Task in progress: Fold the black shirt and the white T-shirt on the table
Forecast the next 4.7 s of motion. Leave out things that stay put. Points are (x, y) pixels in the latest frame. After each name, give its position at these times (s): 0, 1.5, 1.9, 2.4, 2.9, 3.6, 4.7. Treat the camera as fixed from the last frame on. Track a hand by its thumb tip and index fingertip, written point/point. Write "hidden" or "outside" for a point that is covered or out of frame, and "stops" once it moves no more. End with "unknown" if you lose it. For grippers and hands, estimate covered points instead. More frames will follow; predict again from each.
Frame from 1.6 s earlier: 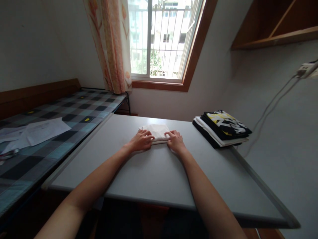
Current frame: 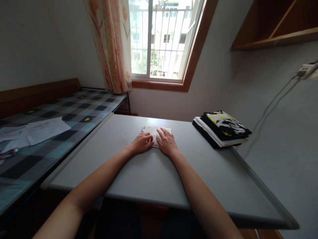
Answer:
cream T-shirt: (155, 135) (156, 135) (171, 133) (233, 93) (227, 117) (227, 121) (227, 121)
left hand: (153, 142)/(152, 142) (147, 137)/(151, 136) (144, 132)/(146, 132) (143, 136)/(146, 136) (145, 136)/(146, 137) (149, 140)/(145, 131) unknown
right hand: (157, 137)/(157, 131) (161, 141)/(158, 134) (173, 125)/(174, 125) (220, 101)/(224, 102) (214, 122)/(217, 118) (176, 138)/(181, 133) unknown

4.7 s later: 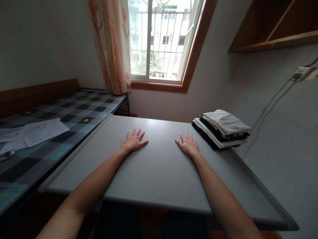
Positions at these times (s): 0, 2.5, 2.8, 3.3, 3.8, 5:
cream T-shirt: (227, 122) (165, 140) (162, 143) (164, 140) (162, 145) (155, 145)

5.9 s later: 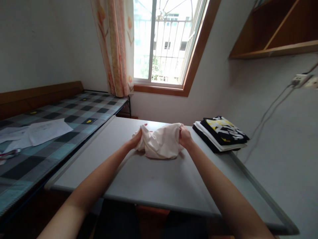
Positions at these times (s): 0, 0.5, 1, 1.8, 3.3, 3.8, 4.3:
cream T-shirt: (161, 141) (159, 155) (131, 117) (114, 127) stops
black T-shirt with yellow and white print: (225, 129) (225, 129) (225, 129) (221, 129) (156, 146) (156, 148) (152, 151)
left hand: (145, 125)/(151, 126) (154, 153)/(155, 146) (126, 116)/(123, 112) (138, 130)/(138, 131) unknown
right hand: (177, 123)/(178, 127) (168, 129)/(166, 130) (193, 125)/(194, 125) (226, 133)/(227, 133) (168, 120)/(171, 121) (159, 131)/(159, 132) (155, 143)/(156, 140)

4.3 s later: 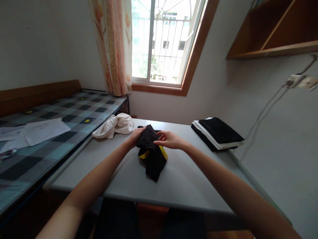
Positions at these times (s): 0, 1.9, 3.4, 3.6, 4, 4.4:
black T-shirt with yellow and white print: (152, 150) (158, 135) (161, 155) (160, 156) (156, 166) (139, 126)
right hand: (154, 142)/(155, 139) (191, 131)/(191, 131) (180, 133)/(182, 133) (177, 147)/(178, 138) (162, 139)/(160, 139) (182, 134)/(181, 134)

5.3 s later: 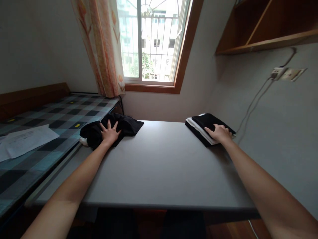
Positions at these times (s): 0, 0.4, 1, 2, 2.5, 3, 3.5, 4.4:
black T-shirt with yellow and white print: (112, 129) (112, 130) (101, 133) stops
plain black shirt: (212, 123) (210, 122) (165, 126) (157, 145) (155, 147) (155, 148) (165, 145) (170, 142)
left hand: (122, 130)/(117, 122) (122, 130)/(116, 123) (154, 127)/(152, 117) (144, 133)/(144, 132) (145, 133)/(148, 130) (146, 134)/(147, 135) unknown

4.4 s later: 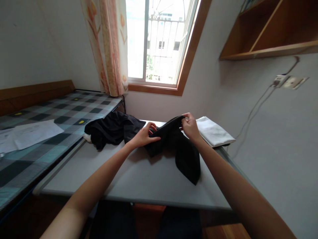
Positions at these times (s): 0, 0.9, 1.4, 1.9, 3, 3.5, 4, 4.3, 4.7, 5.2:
plain black shirt: (171, 141) (171, 129) (136, 112) (122, 125) (116, 126) stops
white T-shirt: (214, 131) (214, 131) (214, 131) hidden (207, 117) (160, 135) (156, 146) (161, 144) (166, 144) (161, 149)
left hand: (157, 137)/(156, 128) (159, 111)/(162, 112) (129, 89)/(127, 88) (125, 128)/(121, 118) (129, 121)/(124, 111) (155, 128)/(155, 124) (149, 133)/(152, 134) (154, 144)/(153, 138) (145, 133)/(146, 133) (153, 143)/(150, 140)
right hand: (181, 117)/(181, 117) (179, 99)/(179, 102) (193, 108)/(193, 109) unknown

